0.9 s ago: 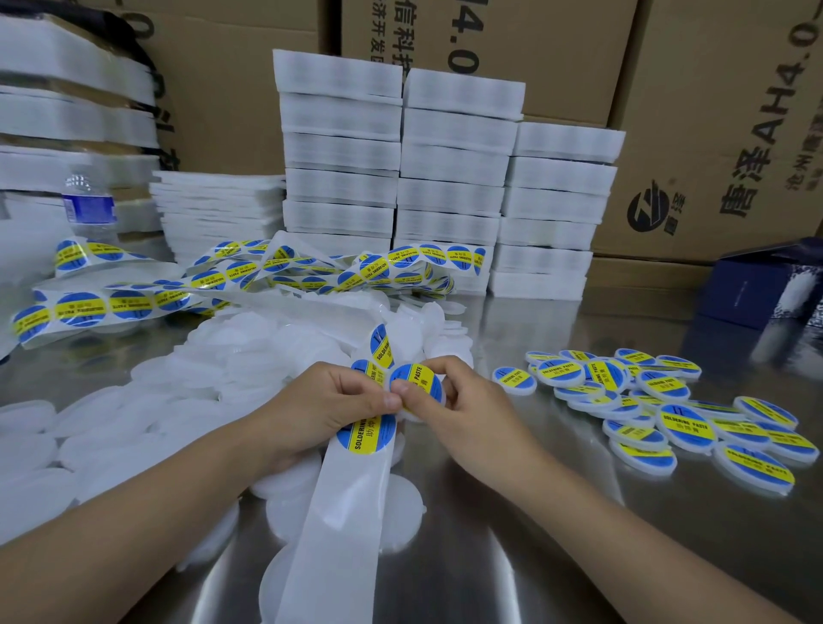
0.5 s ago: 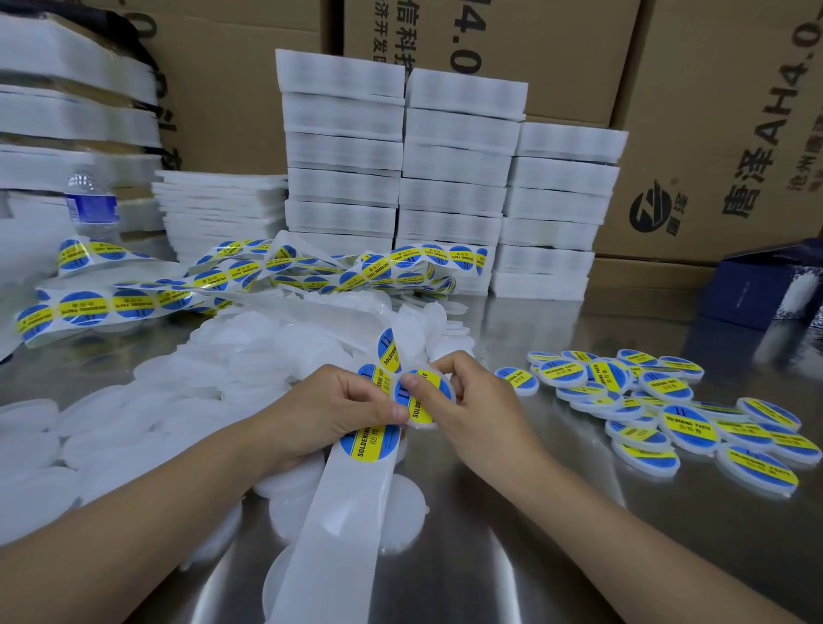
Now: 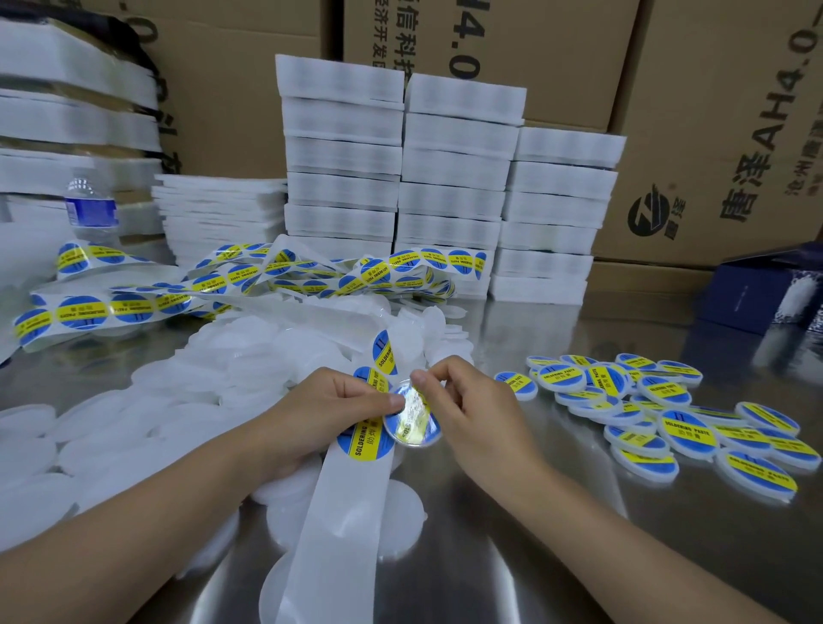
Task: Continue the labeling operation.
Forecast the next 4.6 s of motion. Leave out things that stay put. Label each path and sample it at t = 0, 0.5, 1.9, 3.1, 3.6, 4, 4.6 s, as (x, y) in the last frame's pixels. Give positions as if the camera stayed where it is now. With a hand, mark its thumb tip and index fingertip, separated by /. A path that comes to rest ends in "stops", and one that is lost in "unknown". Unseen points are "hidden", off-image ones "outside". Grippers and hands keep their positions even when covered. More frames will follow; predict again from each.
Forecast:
long backing strip of blue and yellow stickers: (356, 471) (354, 457) (380, 450) (379, 433) (367, 403) (356, 411) (358, 438)
round plastic lid with label: (414, 414) (412, 394) (546, 374) stops
round blue and yellow sticker: (366, 437) (363, 423) (381, 405) (405, 475) (455, 364) hidden hidden
left hand: (404, 403)/(409, 417) (394, 378)/(404, 404) (403, 415)/(418, 332) (351, 361)/(348, 281) (344, 368)/(317, 298) (326, 367)/(333, 290) (348, 391)/(388, 340)
right hand: (413, 372)/(427, 398) (384, 421)/(402, 347) (408, 402)/(399, 385) (392, 408)/(405, 441) (506, 320)/(481, 370) (449, 414)/(422, 363) (430, 407)/(437, 345)

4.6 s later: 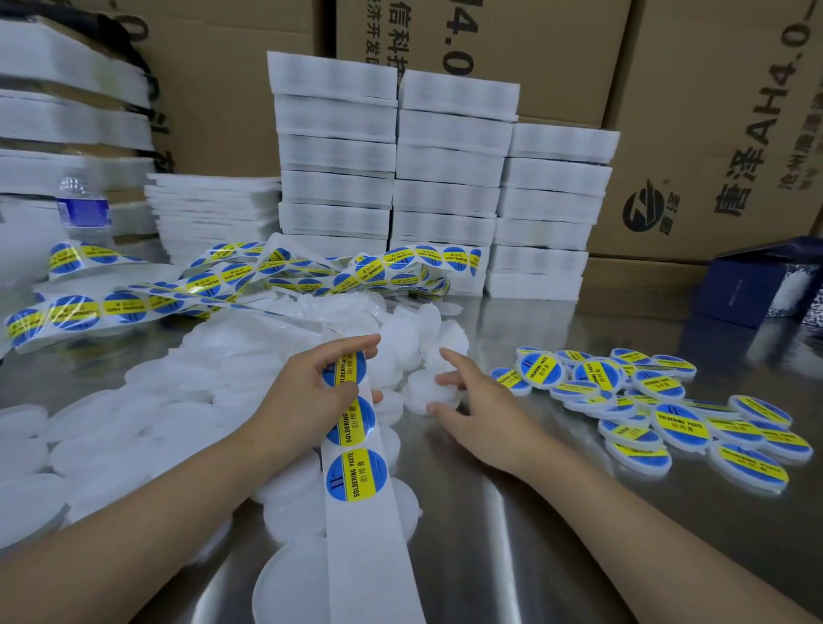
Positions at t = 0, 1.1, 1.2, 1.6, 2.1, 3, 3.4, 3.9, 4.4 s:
long backing strip of blue and yellow stickers: (352, 435) (353, 435) (352, 436) (358, 435) (360, 445) (358, 447) (356, 445) (362, 457) (369, 473)
round white plastic lid: (428, 391) (425, 410) (426, 407) (416, 390) (400, 368) (402, 369) (397, 371) (416, 377) (419, 398)
round blue and yellow sticker: hidden hidden hidden hidden (437, 311) (403, 369) (398, 371) (416, 376) (419, 397)
left hand: (342, 388)/(382, 337) (346, 389)/(390, 364) (345, 389)/(389, 364) (373, 381)/(388, 352) (384, 374)/(386, 387) (386, 374)/(390, 384) (381, 375)/(384, 389) (402, 402)/(405, 406) (412, 434)/(413, 435)
right hand: (424, 403)/(431, 342) (409, 405)/(442, 332) (401, 427)/(434, 335) (399, 385)/(444, 314) (478, 307)/(453, 326) (456, 328)/(418, 364) (453, 334)/(414, 364) (398, 371)/(403, 369) (389, 378)/(418, 400)

